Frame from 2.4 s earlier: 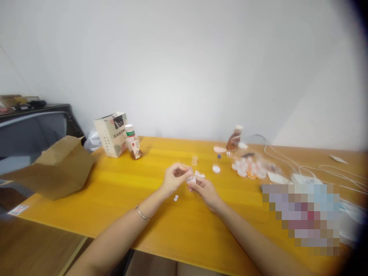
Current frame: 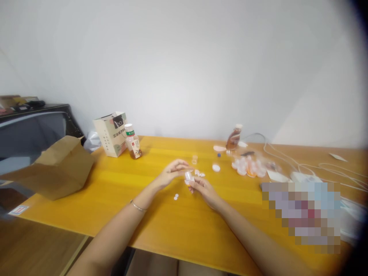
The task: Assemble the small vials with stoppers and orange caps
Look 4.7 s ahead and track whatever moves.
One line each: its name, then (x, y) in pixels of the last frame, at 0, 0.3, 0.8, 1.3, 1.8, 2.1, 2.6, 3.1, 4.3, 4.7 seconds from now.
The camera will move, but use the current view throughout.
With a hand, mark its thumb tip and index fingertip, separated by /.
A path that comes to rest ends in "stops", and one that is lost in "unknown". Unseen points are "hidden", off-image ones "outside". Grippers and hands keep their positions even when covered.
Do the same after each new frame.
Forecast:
left hand: (187, 171)/(188, 165) (186, 172)/(189, 169) (192, 179)/(189, 175) (192, 179)/(190, 177) (189, 172)/(192, 168) (193, 177)/(193, 171) (195, 176)/(194, 174) (194, 176)/(196, 174) (189, 172)/(193, 167) (176, 163)/(179, 158)
right hand: (189, 181)/(187, 184) (189, 181)/(187, 184) (190, 180)/(193, 171) (190, 182)/(198, 174) (192, 179)/(195, 173) (196, 177)/(196, 175) (198, 176)/(198, 176) (198, 174)/(194, 175) (194, 179)/(195, 172) unknown

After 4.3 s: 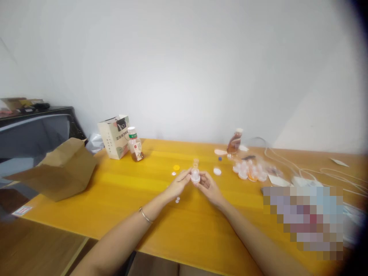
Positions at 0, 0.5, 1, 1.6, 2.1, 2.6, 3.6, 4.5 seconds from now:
small clear round container with white lid: (195, 176) hidden hidden hidden (234, 173) stops
orange cap: (177, 167) (177, 167) (177, 167) (177, 167) (176, 169) (186, 184) stops
small white ring stopper: (174, 174) (174, 174) (174, 174) (186, 187) (186, 186) hidden hidden hidden
left hand: (191, 175)/(194, 170) (178, 166)/(180, 161) (174, 173)/(176, 172) (186, 182)/(185, 182) (177, 172)/(178, 172) (186, 188)/(189, 178) (168, 185)/(170, 186) (185, 183)/(186, 184)

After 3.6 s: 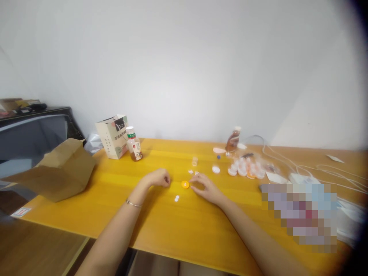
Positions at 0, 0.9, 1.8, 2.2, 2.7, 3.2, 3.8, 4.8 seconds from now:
left hand: (168, 184)/(170, 185) (185, 182)/(185, 183) (186, 182)/(189, 183) (185, 185)/(190, 184) (181, 188)/(190, 185) (185, 186)/(187, 186) (186, 180)/(188, 180) (177, 198)/(178, 198)
right hand: (193, 186)/(189, 182) (191, 195)/(183, 188) (190, 186)/(185, 183) (189, 186)/(185, 183) (190, 186)/(185, 184) (189, 187)/(184, 185) (189, 183)/(187, 177) (188, 185)/(187, 179)

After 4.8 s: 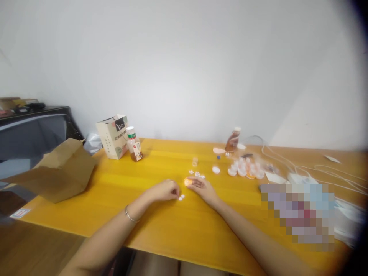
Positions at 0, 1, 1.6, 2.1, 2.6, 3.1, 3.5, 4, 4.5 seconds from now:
orange cap: (187, 182) (189, 182) (190, 183) (197, 176) (195, 180) (194, 181) (191, 185) (191, 187) (190, 188)
tiny white disc: (183, 196) hidden hidden (198, 192) hidden hidden hidden hidden hidden
left hand: (177, 198)/(178, 198) (183, 191)/(184, 192) (184, 185)/(189, 187) (190, 191)/(196, 187) (188, 192)/(190, 194) (185, 190)/(185, 191) (185, 185)/(188, 185) (185, 187)/(189, 187) (187, 191)/(191, 188)
right hand: (189, 186)/(188, 179) (190, 185)/(188, 176) (190, 187)/(188, 179) (197, 179)/(196, 171) (196, 181)/(194, 175) (194, 183)/(192, 176) (191, 187)/(190, 179) (191, 188)/(193, 183) (191, 188)/(191, 186)

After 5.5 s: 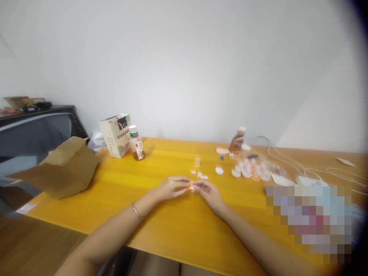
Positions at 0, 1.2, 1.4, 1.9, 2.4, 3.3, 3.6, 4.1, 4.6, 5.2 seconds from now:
orange cap: (191, 187) (223, 167) (224, 167) (208, 171) (197, 179) (197, 183) hidden hidden hidden hidden
round white lid: (219, 170) (219, 170) (212, 171) (196, 174) (190, 176) (193, 183) (192, 184) (192, 186) (190, 185) (192, 193)
small white ring stopper: (205, 177) (205, 177) (201, 179) (190, 184) (185, 187) hidden hidden hidden hidden (186, 187)
left hand: (187, 191)/(193, 186) (205, 178)/(210, 173) (217, 176)/(222, 172) (197, 175)/(195, 176) (189, 178)/(191, 171) (193, 185)/(198, 178) (191, 187)/(197, 180) (191, 188)/(196, 182) (193, 192)/(196, 184) (187, 187)/(188, 181)
right hand: (194, 187)/(193, 185) (222, 168)/(226, 163) (223, 168)/(227, 163) (208, 174)/(210, 167) (197, 183)/(197, 176) (195, 186)/(194, 178) (194, 189)/(193, 180) (195, 190)/(192, 181) (195, 192)/(195, 183) (204, 180)/(203, 177)

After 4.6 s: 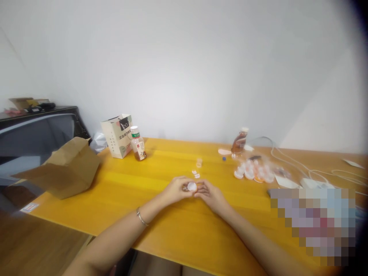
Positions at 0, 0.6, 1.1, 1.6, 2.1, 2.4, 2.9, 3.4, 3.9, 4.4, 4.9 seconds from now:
round white lid: (192, 186) (194, 194) stops
small white ring stopper: hidden (187, 188) (188, 180) (200, 179) (200, 182) (198, 183) (198, 183) (198, 183) (199, 183) (203, 179) (203, 179)
small white ring stopper: (194, 172) (194, 172) (194, 172) (194, 172) (193, 174) (192, 175) (197, 177) (198, 177) (199, 178) (203, 176) (203, 177)
left hand: (195, 193)/(197, 185) (188, 189)/(189, 182) (189, 180)/(188, 182) (191, 177)/(193, 176) (191, 175)/(193, 176) (191, 174)/(191, 174) (198, 178)/(197, 177) (198, 178)/(197, 177) (198, 178)/(199, 178) (196, 181)/(199, 180) (191, 179)/(194, 177)
right hand: (196, 193)/(196, 184) (206, 181)/(205, 178) (201, 180)/(198, 177) (200, 179)/(199, 181) (200, 181)/(199, 182) (199, 182)/(197, 182) (199, 182)/(194, 180) (199, 182)/(195, 181) (199, 181)/(198, 183) (203, 179)/(201, 177) (204, 179)/(203, 174)

